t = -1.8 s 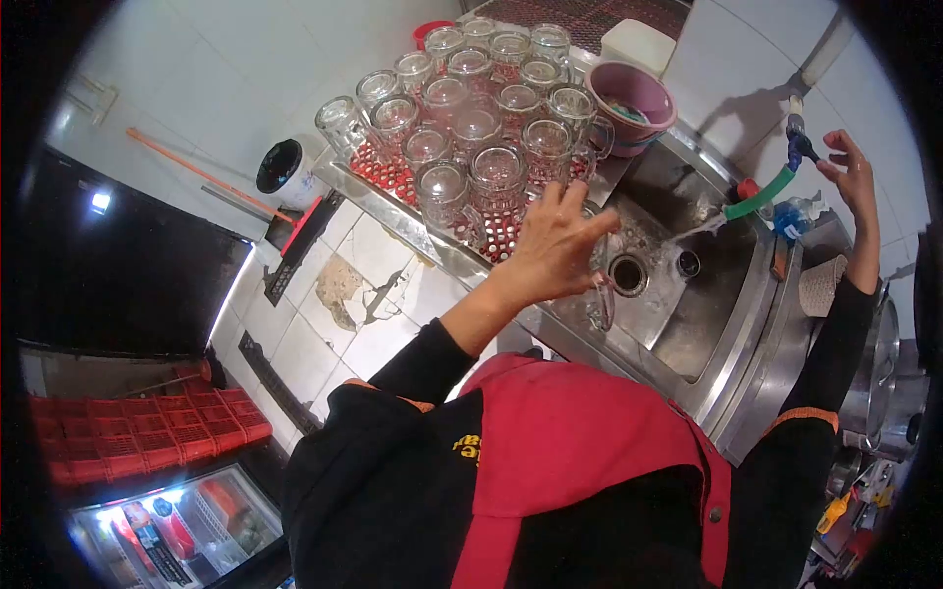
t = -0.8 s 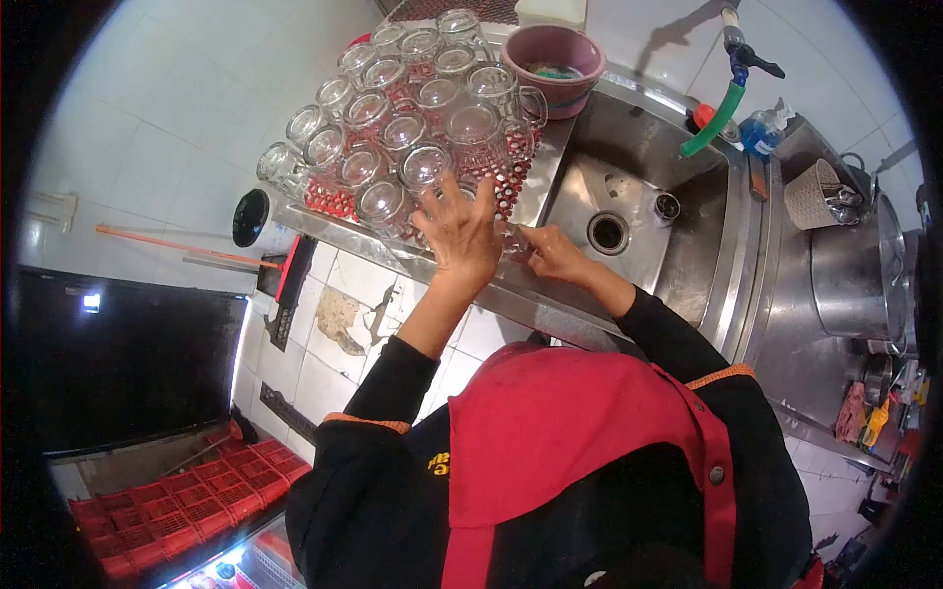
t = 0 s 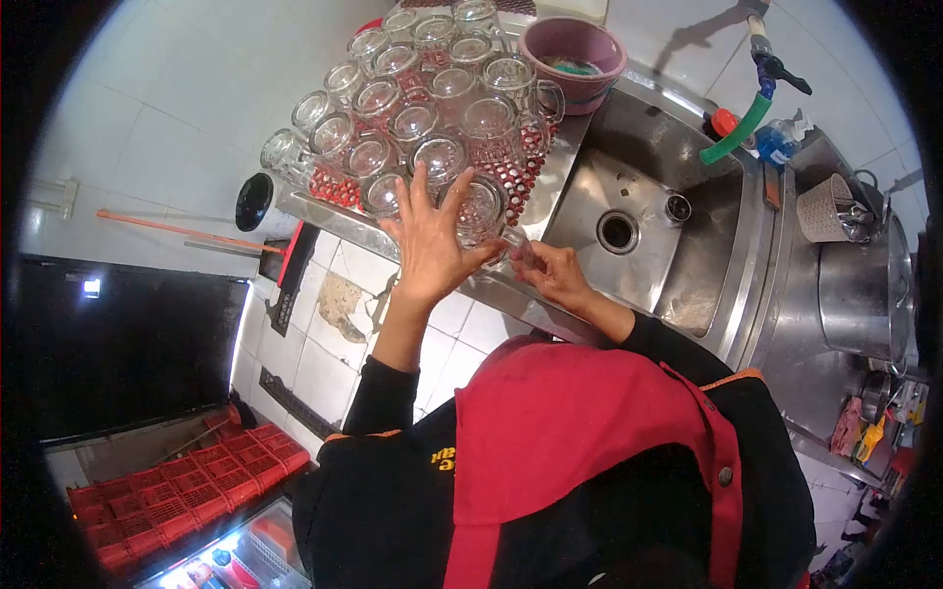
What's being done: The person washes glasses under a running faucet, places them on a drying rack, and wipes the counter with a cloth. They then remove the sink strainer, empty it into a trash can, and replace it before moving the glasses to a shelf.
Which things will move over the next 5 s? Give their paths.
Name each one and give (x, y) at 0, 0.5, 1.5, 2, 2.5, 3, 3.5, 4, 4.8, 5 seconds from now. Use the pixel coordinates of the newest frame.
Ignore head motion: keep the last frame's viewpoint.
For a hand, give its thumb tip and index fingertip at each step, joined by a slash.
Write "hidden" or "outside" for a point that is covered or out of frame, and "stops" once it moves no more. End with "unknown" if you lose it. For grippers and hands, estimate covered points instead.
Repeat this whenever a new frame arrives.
pink cloth: (846, 427) (846, 427) (846, 427) (846, 427) (846, 427) (841, 423) (770, 407) (764, 404) (794, 311) (799, 273)
right hand: (518, 268)/(519, 255) (573, 231)/(572, 208) (805, 90)/(804, 83) unknown

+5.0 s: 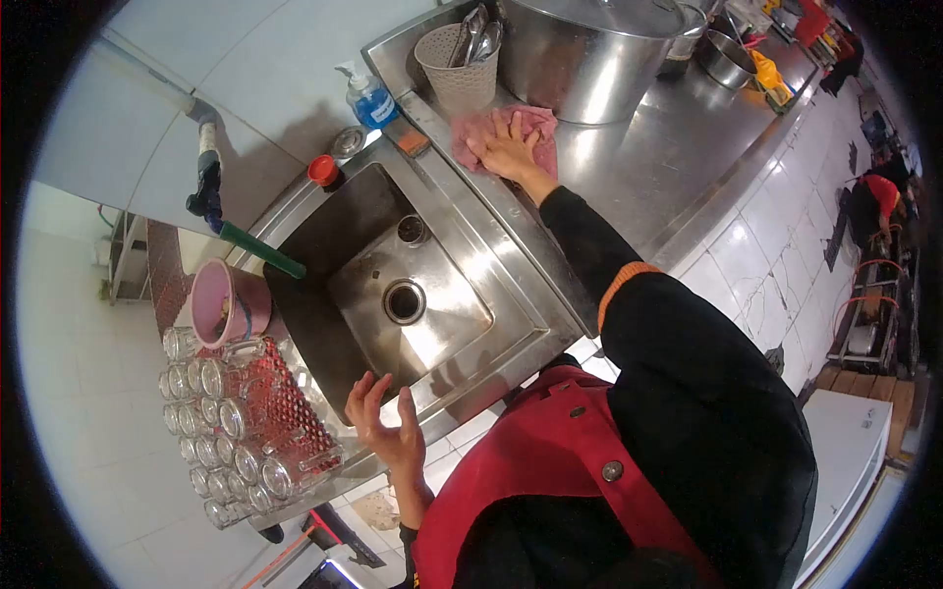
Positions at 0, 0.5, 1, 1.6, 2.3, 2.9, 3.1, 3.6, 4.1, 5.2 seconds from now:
pink cloth: (505, 141) (547, 216) (549, 189) (539, 191) stops
round metal sink strainer: (411, 230) (411, 230) (411, 230) (404, 233) (383, 298) (363, 334) (353, 397) (308, 566) (198, 583) (185, 559)
left hand: (403, 392)/(388, 381) (431, 372)/(418, 362) (433, 463)/(424, 460) (450, 507)/(446, 510) (434, 519)/(434, 520) (544, 520)/(547, 521) (530, 525)/(532, 526) (494, 567)/(497, 566) outside (373, 584)/(374, 584)
right hand: (472, 146)/(474, 126) (545, 244)/(519, 220) (521, 180)/(551, 171) (399, 249)/(403, 234) (392, 301)/(388, 299) (384, 332)/(373, 334) (380, 397)/(367, 404) (323, 566)/(315, 572) (197, 581)/(197, 577) (193, 567)/(190, 563)

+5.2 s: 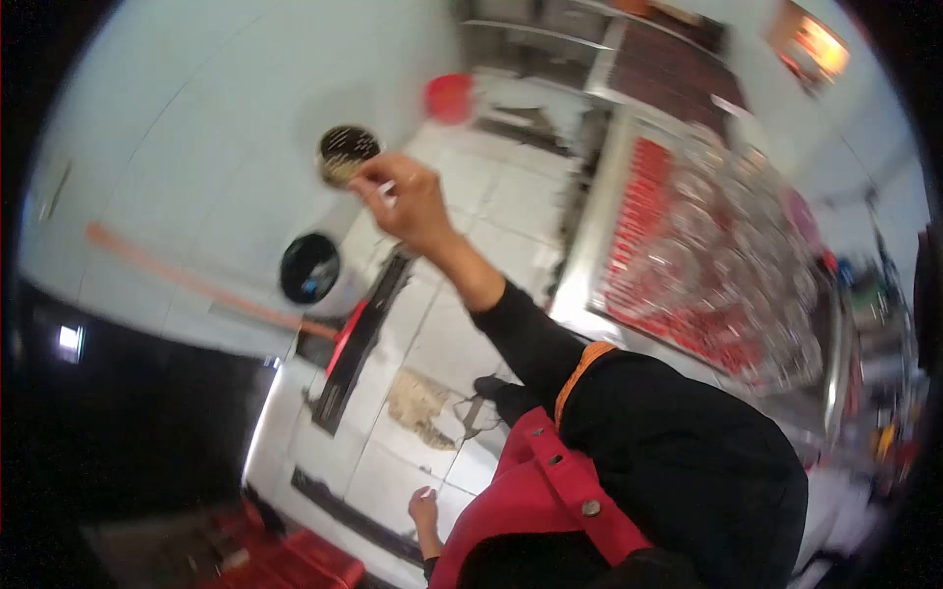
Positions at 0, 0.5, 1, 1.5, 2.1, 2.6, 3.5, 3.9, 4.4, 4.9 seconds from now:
round metal sink strainer: (349, 155) (889, 300) (779, 345) (759, 336) stops
left hand: (433, 492)/(427, 490) (562, 429)/(556, 419) (721, 383)/(717, 368) (784, 403)/(778, 390) (789, 387)/(777, 359) (785, 397)/(770, 369) stops
right hand: (359, 183)/(365, 173) (886, 321)/(884, 323) (779, 340)/(780, 344) (776, 336)/(778, 340) (859, 300)/(864, 293) (889, 267)/(892, 279) (830, 308)/(817, 299) (833, 293)/(821, 282) (823, 304)/(823, 303) (895, 280)/(896, 268)

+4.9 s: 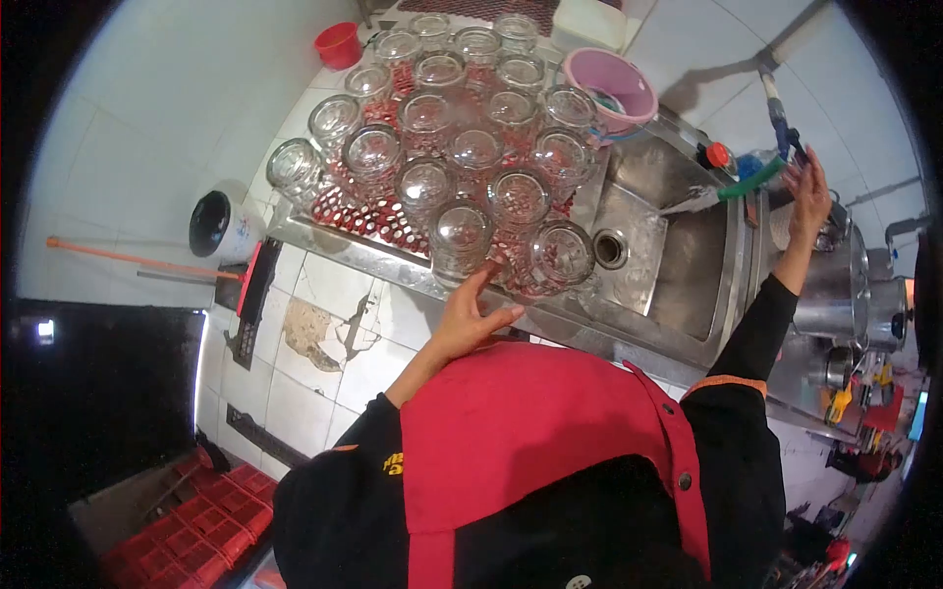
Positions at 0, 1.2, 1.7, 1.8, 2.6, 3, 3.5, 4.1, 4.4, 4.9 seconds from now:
large glass mug: (558, 256) (561, 273) (567, 270) (567, 270) (567, 270) (567, 270) (567, 270) (567, 270) (582, 295) (562, 302)
large glass mug: (519, 202) (519, 202) (519, 202) (519, 202) (519, 202) (519, 202) (519, 202) (519, 202) (519, 218) (535, 229)
large glass mug: (561, 159) (561, 159) (561, 159) (561, 159) (561, 159) (561, 159) (561, 159) (561, 159) (540, 164) (562, 174)
left hand: (515, 310)/(494, 267) (478, 281)/(493, 286) (489, 284)/(495, 275) (491, 283)/(497, 271) (493, 284)/(496, 266) (498, 285)/(498, 267) (499, 286)/(503, 269) (472, 283)/(482, 291) (466, 285)/(476, 290) (466, 295)/(476, 298)
right hand: (807, 165)/(809, 149) (590, 285)/(580, 270) (569, 250)/(562, 225) (565, 249)/(559, 227) (573, 214)/(621, 151) (565, 212)/(603, 142) (556, 226)/(592, 172) (555, 239)/(566, 212) (549, 240)/(561, 214) (567, 252)/(582, 236)

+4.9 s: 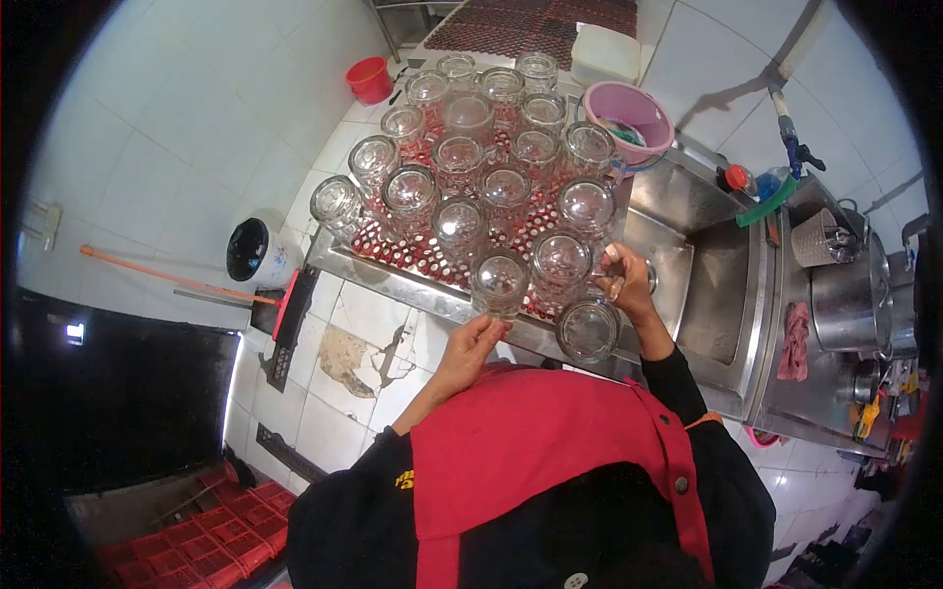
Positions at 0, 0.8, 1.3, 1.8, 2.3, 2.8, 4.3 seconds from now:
large glass mug: (588, 330) (681, 400) (712, 525) (743, 535) (796, 532) (821, 529) (838, 473)
large glass mug: (561, 262) (704, 353) (753, 509) (772, 527) (814, 526) (836, 519) (847, 463)
large glass mug: (585, 209) (743, 330) (777, 507) (782, 539) (815, 542) (841, 525) (847, 456)
left hand: (497, 324)/(507, 327) (534, 304)/(528, 290) (715, 477)/(715, 485) (756, 494)/(750, 504) (808, 507)/(797, 519) (829, 499)/(820, 510) (811, 492)/(807, 492)
right hand: (592, 282)/(605, 267) (717, 366)/(722, 354) (745, 514)/(753, 507) (758, 540)/(764, 533) (797, 544)/(798, 544) (823, 536)/(825, 535) (846, 468)/(844, 462)

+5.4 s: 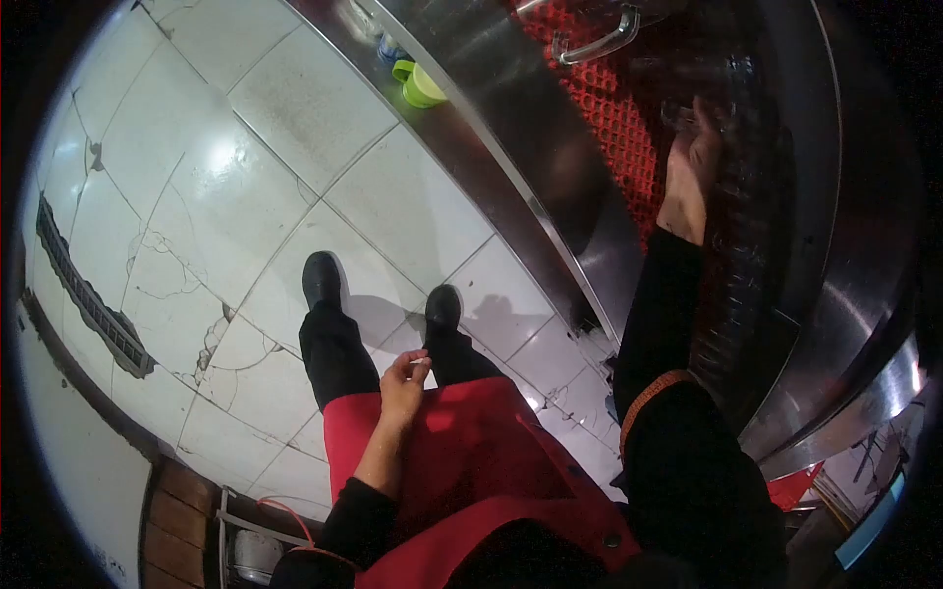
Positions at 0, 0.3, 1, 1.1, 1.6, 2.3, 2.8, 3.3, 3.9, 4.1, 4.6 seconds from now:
large glass mug: hidden hidden (708, 172) (709, 172) (709, 172) (725, 171) (680, 128) (679, 60) (673, 62) (673, 62) hidden
large glass mug: hidden hidden hidden hidden hidden hidden hidden hidden (728, 168) (703, 165) (654, 109)
large glass mug: (704, 85) (680, 62) (691, 60) (691, 60) (691, 60) (691, 60) (691, 60) hidden hidden hidden hidden
left hand: (426, 361)/(423, 354) (435, 358)/(430, 351) (443, 350)/(443, 343) (442, 349)/(442, 342) (439, 348)/(441, 343) (444, 349)/(447, 346) (445, 347)/(449, 345) (446, 344)/(450, 341) (449, 342)/(453, 340) (447, 340)/(453, 340) (441, 342)/(447, 340)
right hand: (700, 98)/(703, 95) (681, 66)/(693, 70) (715, 180)/(698, 185) (717, 188)/(711, 204) (755, 77)/(757, 84) (750, 125)/(797, 132) (685, 128)/(741, 107) (676, 34)/(712, 14) (700, 168)/(700, 180) (690, 186)/(681, 195) (649, 141)/(645, 151)

